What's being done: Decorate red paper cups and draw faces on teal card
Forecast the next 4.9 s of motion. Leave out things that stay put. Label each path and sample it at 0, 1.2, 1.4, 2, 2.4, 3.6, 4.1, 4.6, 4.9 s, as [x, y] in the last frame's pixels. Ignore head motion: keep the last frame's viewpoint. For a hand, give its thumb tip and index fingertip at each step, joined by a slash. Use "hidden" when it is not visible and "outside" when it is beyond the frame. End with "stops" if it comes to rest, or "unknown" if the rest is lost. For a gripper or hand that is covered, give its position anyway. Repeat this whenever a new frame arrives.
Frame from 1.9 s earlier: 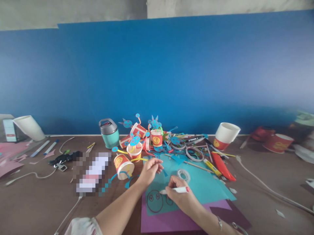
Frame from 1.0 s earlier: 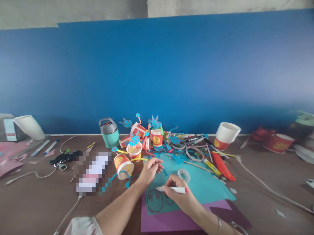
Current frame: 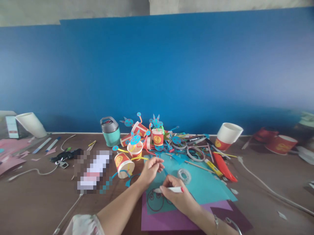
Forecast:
white marker with red tip: [169, 190] [168, 188] [175, 185] [166, 194] [178, 188] [174, 197] stops
right hand: [162, 188]/[165, 191] [160, 184]/[164, 189] [166, 179]/[169, 186] [158, 194]/[161, 197] [165, 184]/[169, 189] [164, 196]/[170, 199] stops

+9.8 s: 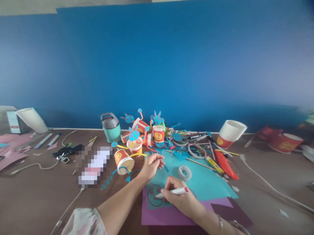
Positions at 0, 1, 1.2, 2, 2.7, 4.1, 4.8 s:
white marker with red tip: [172, 193] [174, 195] [174, 193] [173, 194] [177, 185] [185, 181] [183, 184]
right hand: [164, 189]/[169, 194] [165, 192]/[170, 195] [164, 191]/[170, 194] [163, 190]/[170, 195] [167, 179]/[173, 187] [173, 177]/[181, 182] [174, 181]/[180, 184]

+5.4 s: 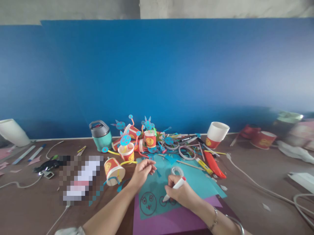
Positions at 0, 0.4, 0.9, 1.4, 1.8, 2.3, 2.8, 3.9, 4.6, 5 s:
white marker with red tip: [175, 189] [175, 187] [176, 187] [175, 189] [174, 186] [172, 179] [176, 186] stops
teal card sheet: [177, 184] [177, 184] [177, 184] [177, 184] [177, 184] [176, 181] [175, 177] stops
right hand: [166, 188]/[171, 190] [167, 186]/[172, 189] [168, 187]/[173, 188] [168, 188]/[172, 190] [166, 184]/[171, 186] [162, 175]/[169, 180] [165, 183]/[169, 186] [164, 186]/[169, 189] stops

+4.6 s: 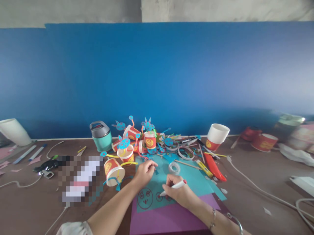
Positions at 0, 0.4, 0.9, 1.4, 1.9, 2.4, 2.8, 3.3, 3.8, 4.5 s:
white marker with red tip: [174, 188] [174, 188] [174, 188] [174, 188] [173, 188] [174, 182] [180, 182] [180, 183] [179, 184] [179, 186]
left hand: [152, 167]/[157, 167] [152, 167]/[157, 167] [154, 168]/[158, 168] [154, 168]/[158, 168] [156, 171]/[160, 171] [161, 178]/[164, 171] [159, 176]/[161, 168] [162, 181]/[161, 168] stops
right hand: [164, 187]/[169, 190] [165, 186]/[170, 190] [165, 186]/[170, 190] [165, 186]/[170, 189] [164, 188]/[169, 190] [164, 180]/[170, 184] [171, 181]/[175, 184] [172, 183]/[175, 186] [171, 184]/[175, 187] [170, 186]/[174, 188]

